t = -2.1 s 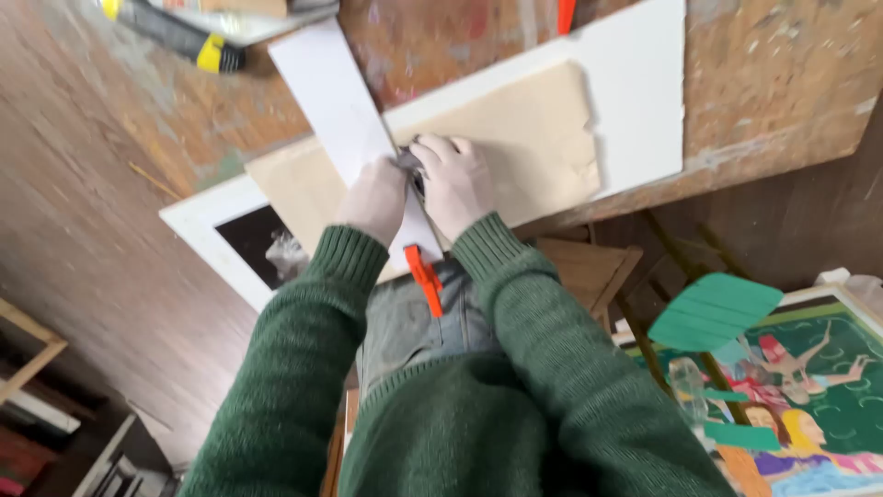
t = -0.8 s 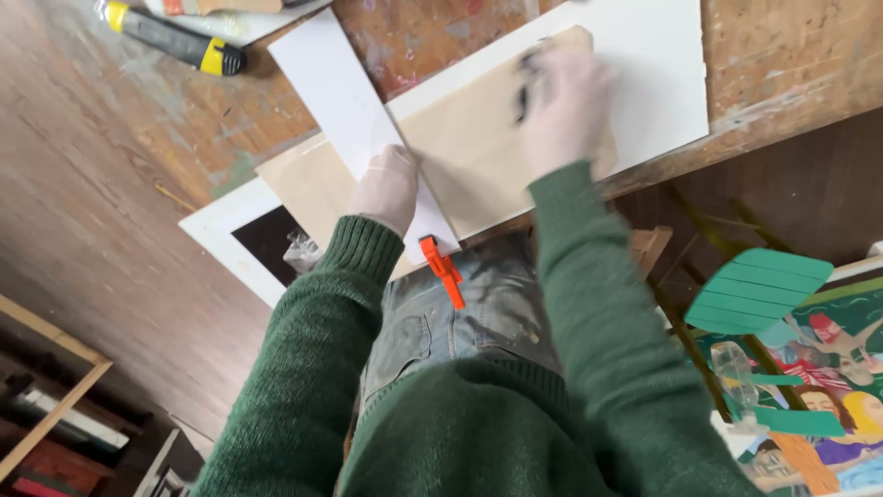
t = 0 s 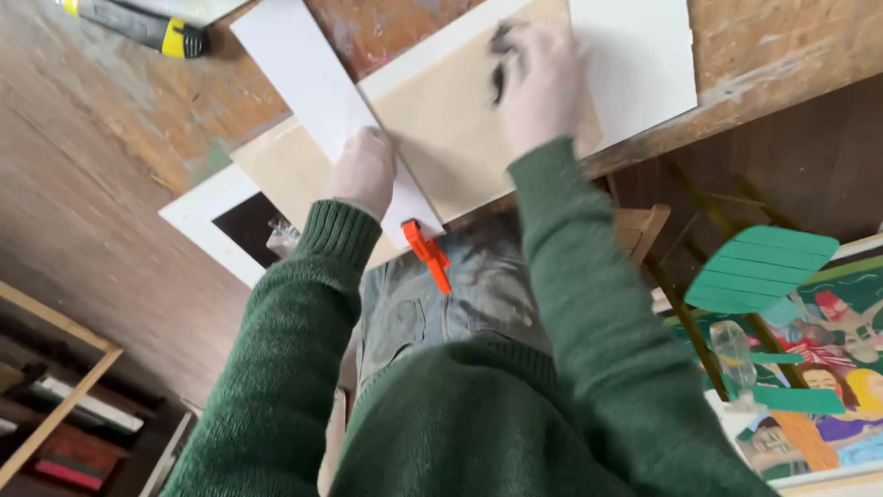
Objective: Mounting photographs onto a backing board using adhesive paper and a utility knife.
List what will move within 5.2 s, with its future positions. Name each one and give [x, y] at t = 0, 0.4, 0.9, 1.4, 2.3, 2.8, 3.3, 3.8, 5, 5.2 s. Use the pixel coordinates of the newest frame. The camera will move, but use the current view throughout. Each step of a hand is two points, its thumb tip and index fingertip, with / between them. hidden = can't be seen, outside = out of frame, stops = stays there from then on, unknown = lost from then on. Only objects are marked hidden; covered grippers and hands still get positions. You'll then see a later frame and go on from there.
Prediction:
gray cloth: [502, 61] [523, 100] [489, 128] [457, 174] [607, 194] [595, 200] [548, 214] [497, 272] [498, 60] [419, 84]
left hand: [376, 160]/[374, 152] [377, 159]/[375, 152] [372, 159]/[377, 165] [374, 147]/[379, 153] [373, 148]/[373, 147] [380, 142]/[380, 141] [547, 272]/[549, 184] [494, 299]/[473, 240] [397, 168]/[368, 93] [397, 171]/[374, 100]
right hand: [512, 63]/[511, 50] [519, 114]/[517, 99] [495, 118]/[477, 128] [470, 177]/[458, 161] [627, 176]/[628, 155] [630, 214]/[587, 166] [565, 223]/[545, 171] [498, 293]/[498, 269] [485, 66]/[491, 45] [422, 98]/[413, 74]

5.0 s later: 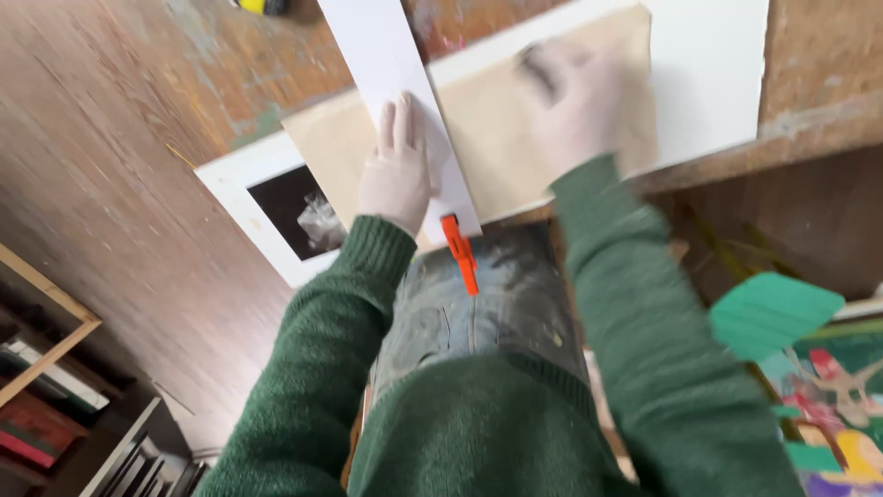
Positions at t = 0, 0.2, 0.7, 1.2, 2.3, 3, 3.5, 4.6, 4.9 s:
gray cloth: [539, 72] [458, 88] [454, 99] [503, 124] [599, 62] [540, 114] [584, 99] [501, 139] [474, 137]
left hand: [423, 170]/[405, 93] [424, 173]/[409, 100] [425, 175]/[409, 96] [425, 177]/[409, 101] [421, 165]/[393, 89] [421, 157]/[396, 75] [418, 158]/[393, 72] [429, 162]/[405, 68] [425, 161]/[407, 74]
right hand: [526, 77]/[535, 57] [459, 102]/[454, 78] [448, 113]/[450, 91] [504, 129]/[505, 110] [582, 67]/[590, 57] [538, 127]/[533, 110] [577, 107]/[582, 90] [503, 146]/[504, 133] [468, 149]/[471, 133]

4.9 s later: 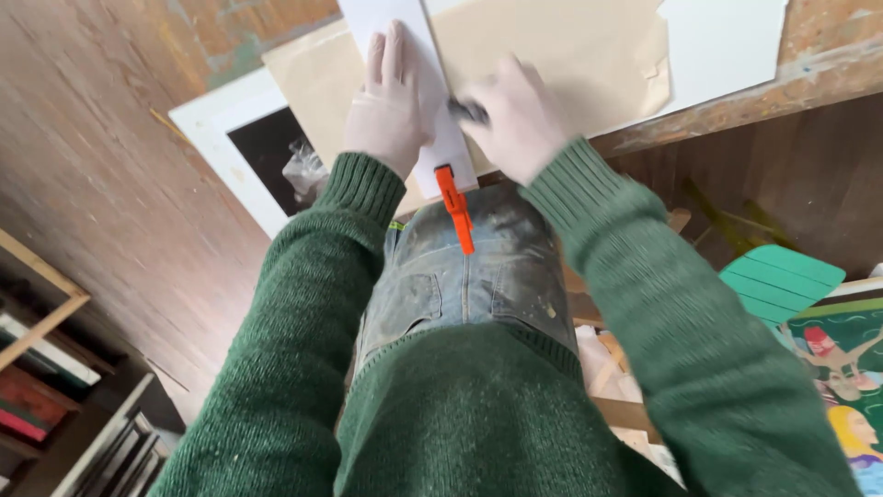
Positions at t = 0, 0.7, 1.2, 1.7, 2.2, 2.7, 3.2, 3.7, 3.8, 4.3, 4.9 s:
gray cloth: [469, 110] [489, 156] [496, 170] [515, 155] [472, 91] [522, 132] [554, 135] [549, 84] [469, 102] [482, 75] [494, 84]
left hand: [419, 139]/[398, 44] [413, 134]/[393, 38] [406, 117]/[391, 40] [400, 109]/[390, 38] [400, 106]/[397, 39] [411, 131]/[391, 37] [409, 139]/[383, 39] [406, 137]/[383, 50] [405, 122]/[381, 40] [407, 126]/[384, 33] [429, 228]/[415, 226]
right hand: [462, 123]/[465, 106] [483, 155]/[488, 145] [494, 175]/[497, 167] [523, 159]/[518, 150] [482, 112]/[467, 96] [527, 143]/[513, 134] [547, 148]/[544, 127] [542, 86]/[542, 65] [463, 105]/[463, 88] [487, 76]/[488, 55] [483, 101]/[488, 82]

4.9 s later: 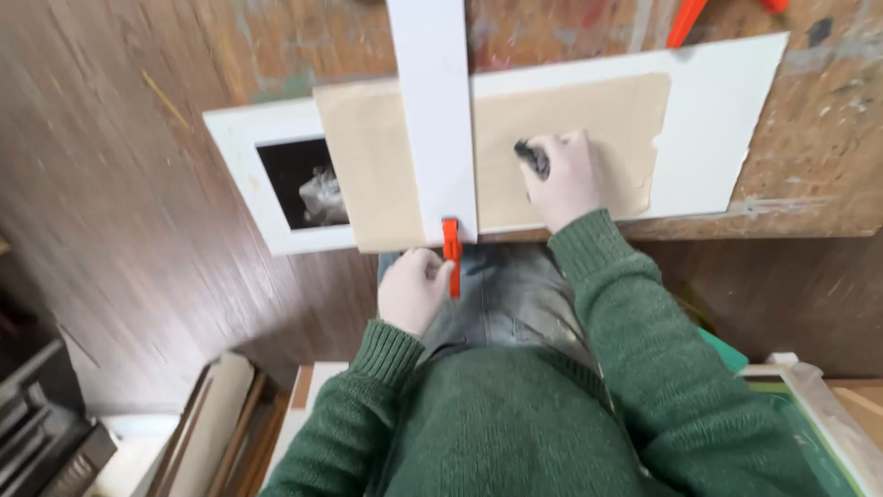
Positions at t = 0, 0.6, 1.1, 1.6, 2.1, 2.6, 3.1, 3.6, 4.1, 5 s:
gray cloth: [534, 159] [531, 142] [528, 141] [521, 147] [498, 216] [491, 218] [603, 209] [775, 54] [500, 222] [502, 210]
orange spring clamp: [451, 254] [453, 237] [464, 347] [242, 39] [201, 49] stops
long white board strip: [436, 97] [436, 97] [436, 97] [436, 97] [436, 97] [457, 113] [688, 123] hidden hidden hidden
small beige paper sheet: [373, 166] [373, 166] [373, 166] [373, 166] [373, 166] [373, 166] [373, 166] [373, 166] [366, 182] [399, 188]
left hand: [450, 269]/[435, 265] [476, 251]/[461, 251] [452, 365]/[452, 324] [252, 79]/[222, 41] [404, 220]/[392, 193] [438, 213]/[427, 197] [414, 222]/[423, 208] [407, 300]/[410, 301] [368, 265]/[368, 253] [448, 285]/[449, 280]
right hand: [522, 170]/[529, 156] [521, 152]/[533, 135] [521, 150]/[532, 133] [510, 154]/[522, 140] [489, 203]/[490, 197] [483, 210]/[480, 209] [601, 240]/[579, 185] [799, 47]/[769, 59] [494, 210]/[492, 203] [494, 202]/[495, 192]

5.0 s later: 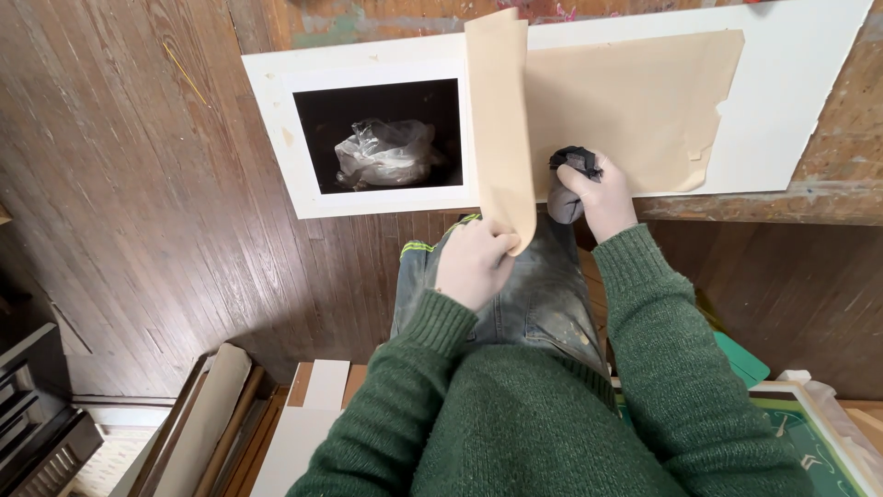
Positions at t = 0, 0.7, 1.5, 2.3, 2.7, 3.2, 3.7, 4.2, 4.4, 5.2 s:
gray cloth: [570, 179] [569, 179] [567, 177] [567, 178] [564, 178] [562, 180] [568, 164] [564, 174] [564, 152] [539, 135]
small beige paper sheet: [499, 131] [546, 119] [535, 109] [557, 109] [567, 106] [566, 105] [553, 126] [537, 115] [521, 118] [483, 158]
left hand: [511, 252]/[514, 246] [523, 252]/[526, 247] [487, 237]/[480, 240] [501, 241]/[495, 242] [505, 241]/[500, 241] [503, 240]/[492, 245] [547, 254]/[543, 255] [515, 257]/[510, 256] [478, 225]/[465, 216] [463, 145]/[455, 134]
right hand: [563, 169]/[563, 161] [561, 170]/[562, 161] [560, 164]/[565, 158] [560, 164]/[567, 157] [558, 166]/[568, 155] [554, 167]/[565, 156] [551, 165]/[564, 155] [552, 164]/[560, 154] [555, 144]/[565, 130] [534, 139]/[533, 109]

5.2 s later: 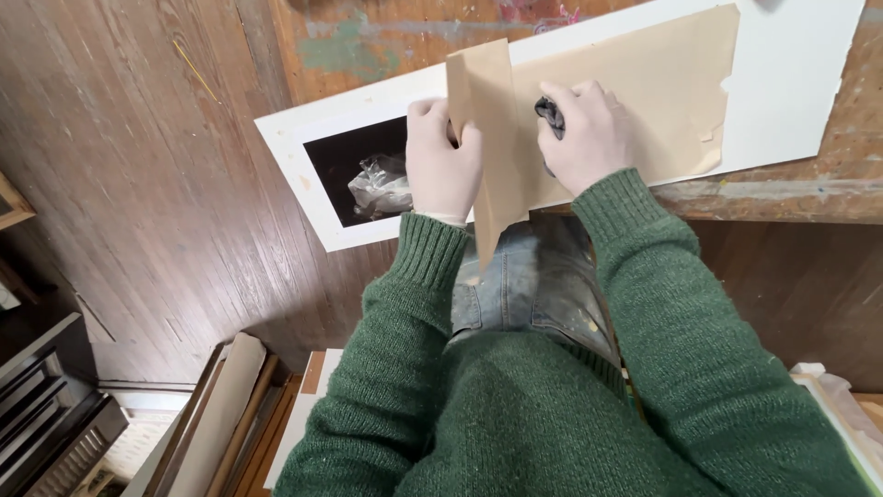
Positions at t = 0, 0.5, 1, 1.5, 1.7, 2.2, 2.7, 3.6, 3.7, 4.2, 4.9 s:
gray cloth: [550, 117] [535, 126] [535, 121] [540, 119] [541, 114] [544, 103] [547, 92] [551, 96] [553, 96] [555, 92] [561, 86]
small beige paper sheet: [488, 138] [496, 146] [487, 121] [495, 123] [510, 138] [520, 165] [521, 185] [538, 196] [539, 196] [539, 201] [546, 209]
left hand: [470, 124]/[462, 112] [474, 124]/[473, 98] [499, 162]/[510, 134] [510, 177]/[521, 149] [521, 196]/[536, 178] [533, 230]/[546, 211] [529, 256]/[544, 234] [556, 281]/[578, 248] [556, 282]/[578, 249] [552, 284]/[573, 256] [548, 297]/[574, 270]
right hand: [546, 121]/[547, 89] [535, 132]/[523, 77] [539, 139]/[520, 73] [535, 135]/[518, 60] [534, 106]/[533, 80] [535, 69]/[554, 99] [542, 106]/[540, 57] [542, 108]/[540, 56] [544, 108]/[541, 56] [547, 102]/[543, 67] [552, 89]/[555, 74]

